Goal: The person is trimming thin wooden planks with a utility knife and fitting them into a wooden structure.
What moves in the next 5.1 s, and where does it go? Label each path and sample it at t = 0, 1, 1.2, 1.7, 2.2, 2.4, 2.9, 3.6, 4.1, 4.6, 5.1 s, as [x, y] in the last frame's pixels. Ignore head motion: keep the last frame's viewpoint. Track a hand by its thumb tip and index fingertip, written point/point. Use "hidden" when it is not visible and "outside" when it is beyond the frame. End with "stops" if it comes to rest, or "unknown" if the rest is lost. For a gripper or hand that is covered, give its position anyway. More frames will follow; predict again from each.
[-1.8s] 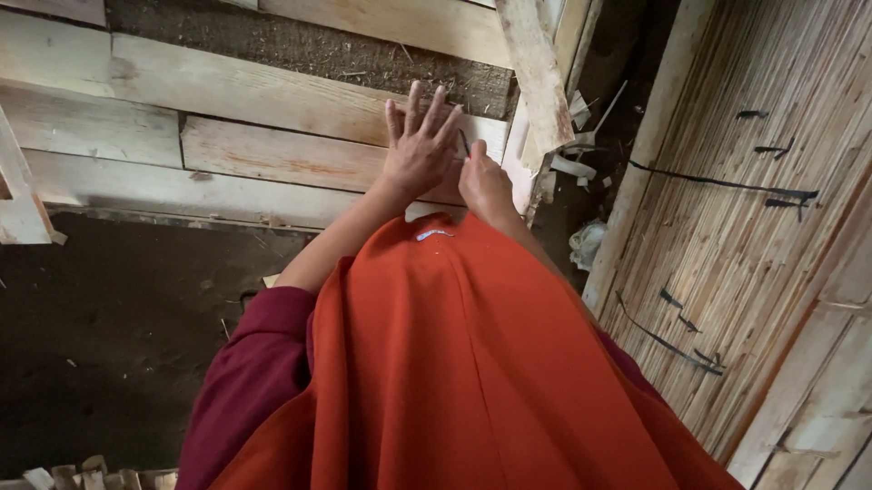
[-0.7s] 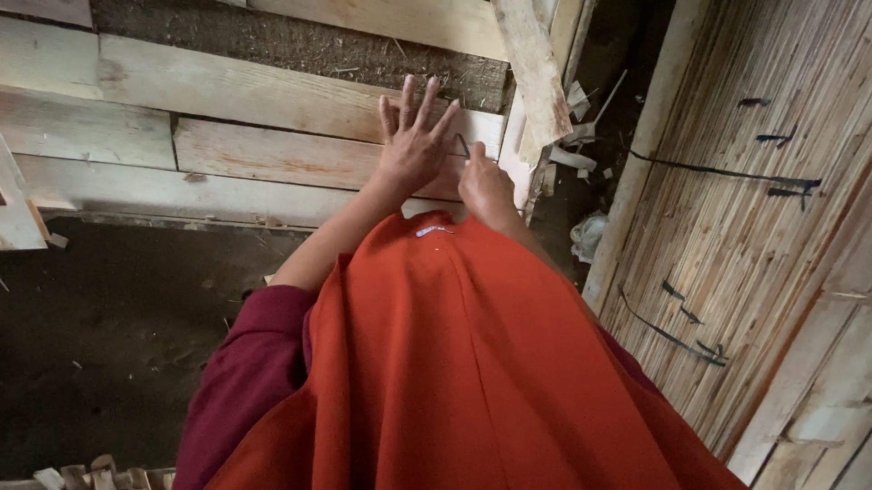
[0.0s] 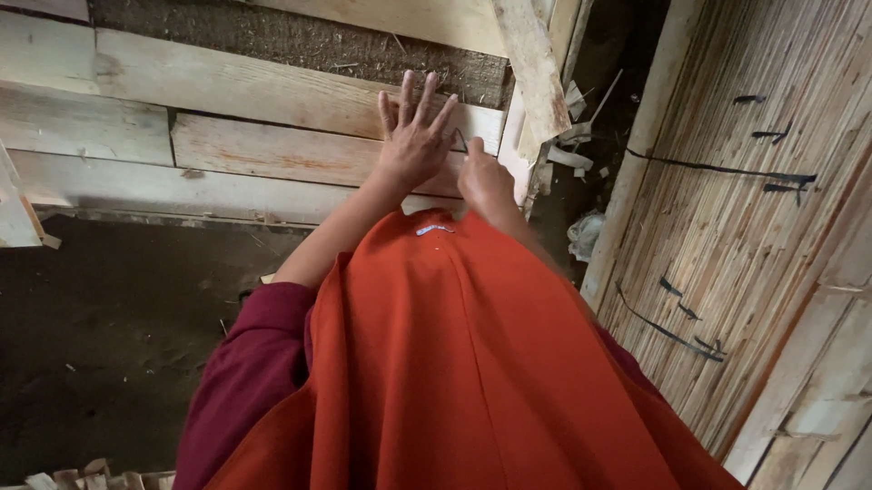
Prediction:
red utility knife: [465, 144] [525, 75] [528, 62] [526, 74] [463, 91] [441, 89] [423, 82] [421, 72] [419, 67] [422, 68] [464, 54]
thin speckled wooden plank: [529, 61] outside outside outside [327, 22] [298, 48] [273, 62] [278, 48] [274, 45] [273, 39] [270, 35]
left hand: [454, 136]/[456, 95] [484, 133]/[498, 96] [486, 124]/[499, 95] [469, 77]/[459, 49] [400, 79]/[400, 80] [376, 94]/[383, 103] [348, 102]/[335, 107] [351, 108]/[328, 51] [347, 91]/[322, 46] stops
right hand: [468, 158]/[472, 154] [504, 86]/[539, 51] [505, 79]/[551, 29] [501, 98]/[533, 46] [451, 124]/[456, 60] [440, 128]/[434, 67] [417, 123]/[412, 63] [422, 102]/[412, 51] [422, 103]/[409, 45] [403, 105]/[408, 42] [452, 63]/[456, 55]

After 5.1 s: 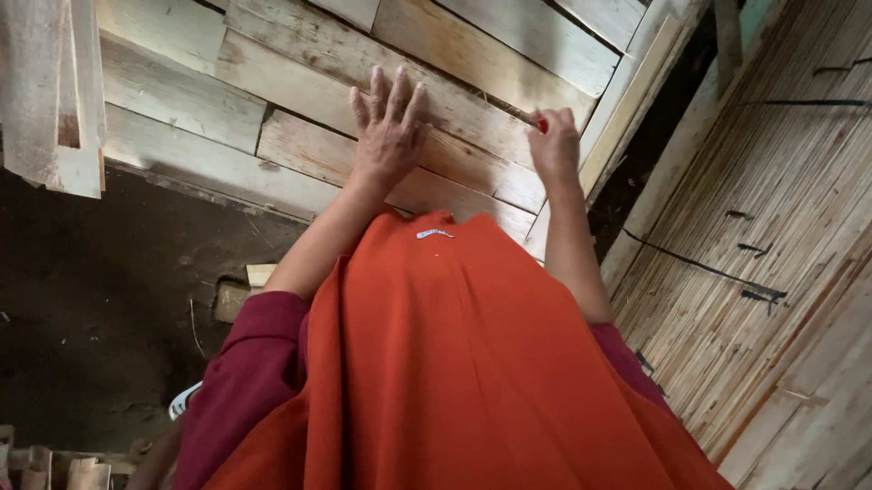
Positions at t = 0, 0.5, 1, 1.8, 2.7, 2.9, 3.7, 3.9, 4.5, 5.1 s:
red utility knife: [541, 124] [521, 117] [518, 116] [512, 112] [522, 103] [520, 103] [514, 101] [522, 98] [504, 135] [509, 133]
right hand: [529, 129]/[533, 123] [513, 122]/[520, 116] [511, 119]/[518, 113] [488, 138]/[510, 116] [506, 117]/[512, 112] [506, 114]/[512, 111] [503, 111]/[513, 106] [513, 110]/[518, 103] [502, 148]/[505, 123] [504, 139]/[510, 125]

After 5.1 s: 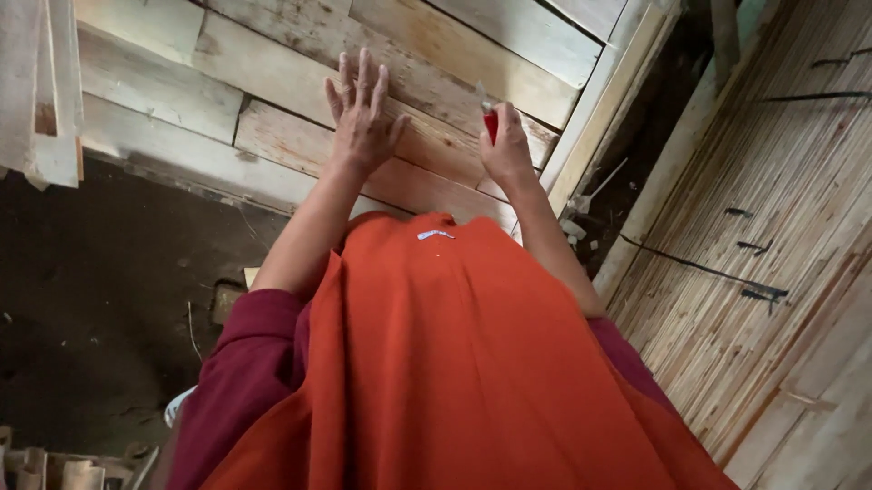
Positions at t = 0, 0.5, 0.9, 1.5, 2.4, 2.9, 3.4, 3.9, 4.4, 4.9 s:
red utility knife: [490, 122] [454, 100] [347, 13] outside outside outside outside outside outside outside
thin speckled wooden plank: [384, 61] [386, 60] [386, 60] [394, 70] [390, 73] [378, 78] [362, 68] [371, 68] [380, 68] [386, 68]
left hand: [408, 119]/[384, 68] [379, 84]/[343, 30] [320, 52]/outside [287, 24]/outside [305, 45]/outside [287, 62]/[303, 10] [291, 32]/outside [322, 38]/outside [325, 43]/outside [347, 51]/outside
right hand: [486, 129]/[492, 114] [447, 118]/[450, 99] [346, 25]/[343, 11] outside outside outside outside outside [300, 28]/outside [316, 13]/[322, 7]

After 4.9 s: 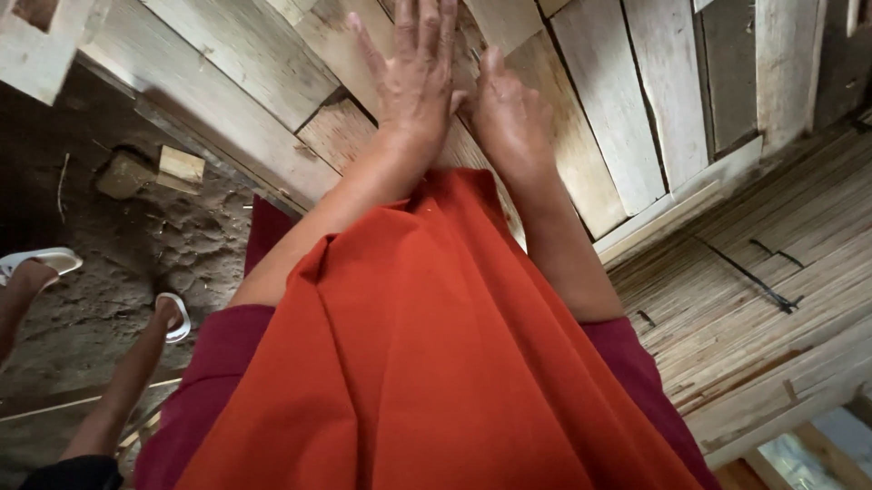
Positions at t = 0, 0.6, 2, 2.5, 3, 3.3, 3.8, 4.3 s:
red utility knife: [481, 57] [496, 86] [521, 124] [521, 125] [526, 137] [530, 138] [549, 153] [544, 157]
thin speckled wooden plank: [466, 82] [473, 88] [496, 114] [497, 118] [498, 123] [506, 128] [510, 137] [513, 146]
left hand: [466, 97]/outside [467, 92]/outside [466, 91]/[468, 30] [496, 127]/[480, 49] [477, 123]/[477, 59] [503, 138]/[485, 63] unknown
right hand: [478, 82]/[488, 81] [490, 104]/[505, 96] [533, 134]/[526, 126] [538, 151]/[534, 125] [537, 163]/[537, 138] [528, 161]/[538, 138] [549, 157]/[539, 157] [548, 176]/[552, 140]

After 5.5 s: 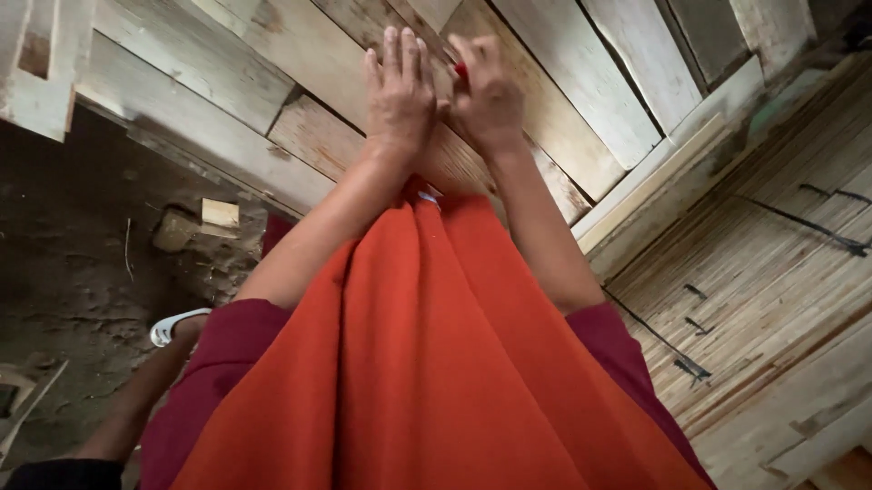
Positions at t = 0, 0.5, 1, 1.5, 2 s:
red utility knife: [459, 71] [444, 27] [448, 34] [480, 44] [484, 60]
thin speckled wooden plank: [444, 95] [437, 92] [437, 97] [452, 106] [456, 110]
left hand: [444, 106]/[422, 39] [420, 73]/[424, 33] [420, 78]/[424, 43] [411, 84]/[435, 47] [404, 73]/[436, 41]
right hand: [462, 73]/[456, 39] [432, 42]/[435, 35] [427, 46]/[428, 41] [461, 61]/[449, 48] [461, 72]/[459, 67]

